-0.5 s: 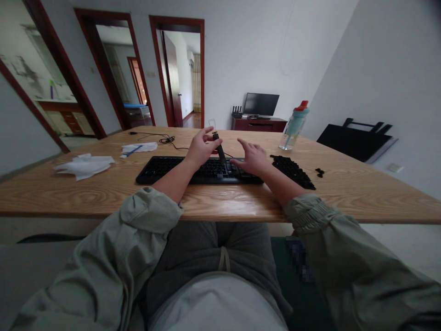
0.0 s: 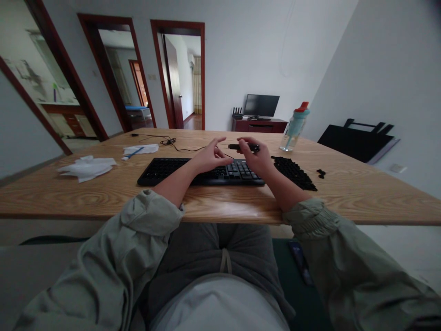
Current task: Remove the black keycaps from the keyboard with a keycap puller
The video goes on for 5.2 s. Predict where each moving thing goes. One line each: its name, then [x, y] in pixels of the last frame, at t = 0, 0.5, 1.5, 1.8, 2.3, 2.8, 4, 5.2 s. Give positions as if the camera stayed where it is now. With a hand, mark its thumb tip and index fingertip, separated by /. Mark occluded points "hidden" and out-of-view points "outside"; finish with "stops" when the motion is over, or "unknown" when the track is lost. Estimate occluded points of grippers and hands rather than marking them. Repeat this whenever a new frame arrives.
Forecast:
black keycap puller: [243, 148] [310, 110] [255, 156] [255, 157] [255, 156] [257, 156] [254, 164] [256, 157]
left hand: [232, 162]/[227, 142] [221, 188]/[228, 170] [223, 172]/[223, 170] [223, 173]/[225, 171] [226, 173]/[228, 173] [225, 172]/[228, 173] [228, 173]/[230, 177] [229, 175]/[240, 168]
right hand: [241, 140]/[236, 141] [309, 102]/[288, 103] [235, 161]/[236, 166] [236, 161]/[237, 164] [237, 160]/[238, 163] [237, 159]/[237, 162] [236, 168]/[236, 167] [236, 159]/[238, 162]

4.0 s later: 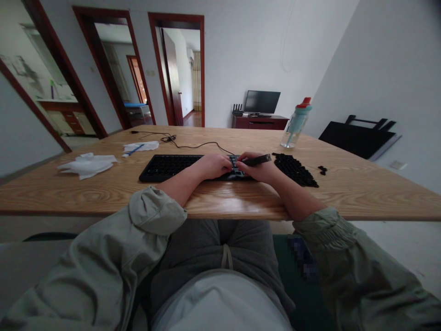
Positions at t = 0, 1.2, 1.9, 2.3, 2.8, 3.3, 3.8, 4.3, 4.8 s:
black keycap puller: [256, 161] [257, 153] [258, 154] [256, 156] [257, 155] [257, 157] [254, 151] [246, 148] [243, 148]
left hand: [229, 170]/[231, 174] [231, 172]/[241, 165] [233, 174]/[243, 163] [229, 170]/[235, 164] [232, 172]/[234, 166] [232, 173]/[233, 171] [233, 173]/[236, 167] [231, 173]/[240, 170] [235, 168]/[236, 167]
right hand: [237, 165]/[237, 164] [238, 155]/[239, 159] [239, 156]/[242, 159] [235, 158]/[238, 159] stops

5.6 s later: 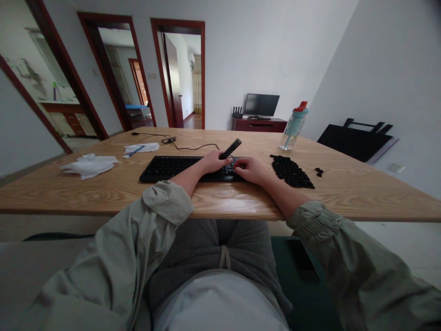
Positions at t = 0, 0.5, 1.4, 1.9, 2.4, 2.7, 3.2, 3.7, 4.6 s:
black keycap puller: [229, 150] [229, 149] [212, 139] [197, 130] [202, 130] [203, 130] [205, 131] [206, 132] [209, 135]
black keycap: hidden hidden [232, 163] [259, 148] [330, 163] [317, 168] [318, 169] hidden hidden
left hand: [233, 161]/[229, 163] [236, 158]/[228, 164] [225, 146]/[218, 154] [211, 127]/[208, 142] [214, 131]/[206, 145] [215, 132]/[207, 144] [216, 135]/[209, 145] [216, 136]/[209, 146] [218, 139]/[211, 148]
right hand: [236, 169]/[233, 171] [232, 173]/[228, 172] [233, 171]/[227, 158] [259, 149]/[257, 146] [329, 163]/[327, 166] [317, 166]/[320, 166] [320, 164]/[320, 167] unknown

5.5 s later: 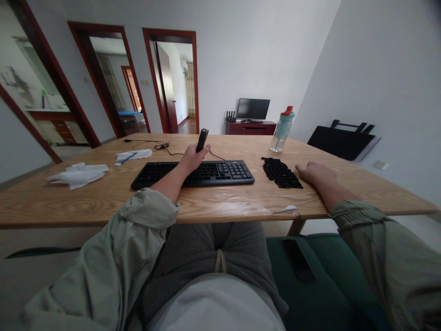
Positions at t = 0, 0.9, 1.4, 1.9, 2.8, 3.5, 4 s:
right hand: [297, 167]/[307, 169] [310, 167]/[310, 171] [307, 169]/[306, 171] [306, 171]/[305, 172] [298, 168]/[303, 172] [306, 167]/[309, 169] [308, 174]/[310, 176]

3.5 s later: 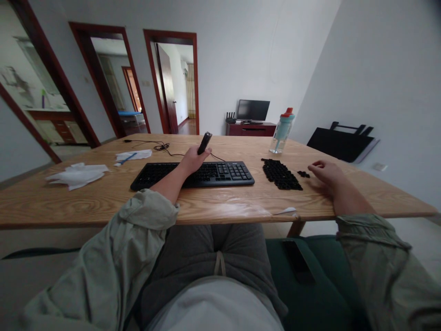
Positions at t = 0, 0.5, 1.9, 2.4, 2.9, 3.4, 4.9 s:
right hand: [306, 169]/[309, 171] [308, 176]/[310, 178] [306, 176]/[311, 180] [306, 179]/[310, 182] [305, 178]/[309, 181] [304, 176]/[308, 174] [301, 175]/[297, 174]

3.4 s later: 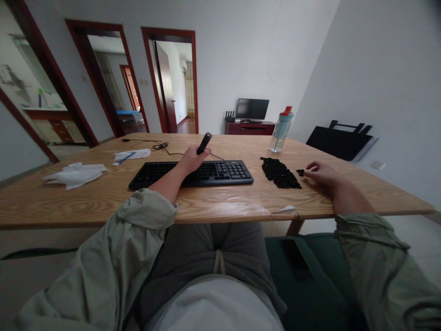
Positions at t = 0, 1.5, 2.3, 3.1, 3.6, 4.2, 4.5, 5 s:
right hand: [303, 174]/[306, 171] [299, 173]/[295, 172] [309, 174]/[304, 169] [301, 171]/[303, 173] [298, 172]/[302, 172] [306, 177]/[297, 173] [305, 173]/[297, 172] [304, 171]/[300, 171]

